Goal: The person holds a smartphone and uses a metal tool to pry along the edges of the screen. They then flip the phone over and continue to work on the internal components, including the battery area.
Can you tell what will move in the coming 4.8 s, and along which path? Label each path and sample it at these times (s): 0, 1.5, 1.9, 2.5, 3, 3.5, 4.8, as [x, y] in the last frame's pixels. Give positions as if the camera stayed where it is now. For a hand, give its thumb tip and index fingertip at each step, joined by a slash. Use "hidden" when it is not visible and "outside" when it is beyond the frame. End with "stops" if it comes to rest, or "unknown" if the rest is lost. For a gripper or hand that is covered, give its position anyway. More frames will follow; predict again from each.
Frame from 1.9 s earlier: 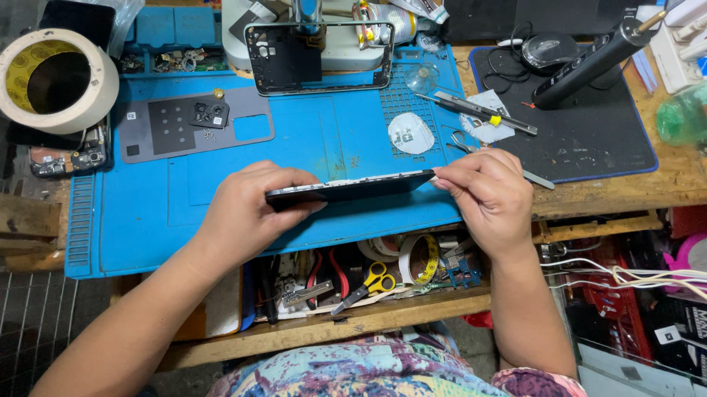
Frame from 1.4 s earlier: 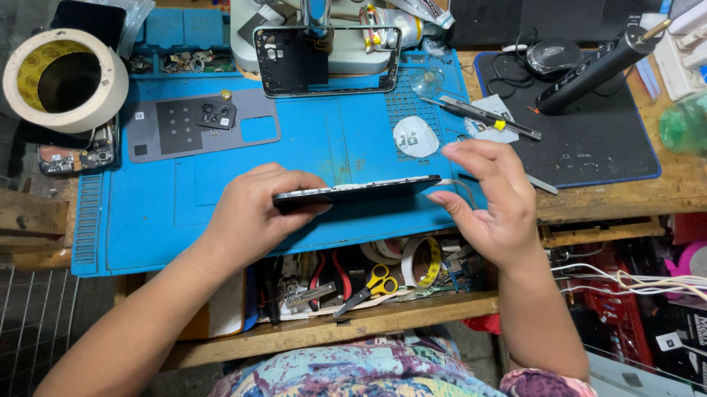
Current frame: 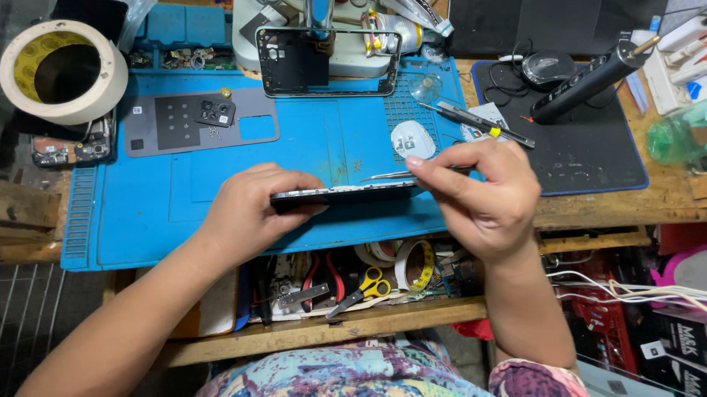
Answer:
black smartphone: [351, 194] [339, 196] [334, 198] [342, 197] [355, 194] [353, 194] [356, 175]
metal tweezers: [411, 173] [397, 182] [397, 184] [392, 184] [460, 141] [486, 125] [478, 123]
left hand: [318, 213]/[318, 192] [313, 215]/[316, 191] [308, 218]/[312, 191] [312, 218]/[315, 193] [320, 212]/[320, 194] [320, 213]/[316, 192] [322, 194]/[315, 178]
right hand: [424, 181]/[412, 163] [413, 192]/[388, 178] [410, 193]/[386, 181] [415, 198]/[393, 183] [474, 145]/[467, 135] [489, 127]/[496, 120] [484, 127]/[489, 123]

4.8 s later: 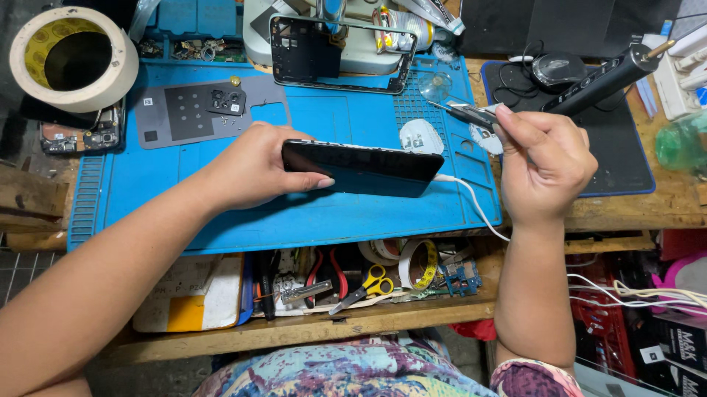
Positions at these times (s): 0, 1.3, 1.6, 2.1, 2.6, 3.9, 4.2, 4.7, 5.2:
metal tweezers: [488, 117] [483, 115] [482, 115] [484, 116] [483, 116] [426, 163] [416, 162] stops
left hand: [329, 186]/[321, 169] [331, 188]/[323, 164] [333, 189]/[322, 165] [331, 191]/[320, 169] [329, 191]/[321, 166] [329, 196]/[331, 163] stops
right hand: [493, 122]/[499, 117] [488, 123]/[491, 117] [485, 125]/[488, 117] [488, 123]/[491, 116] [490, 124]/[491, 111] [444, 173]/[430, 161] [437, 171]/[422, 161] stops

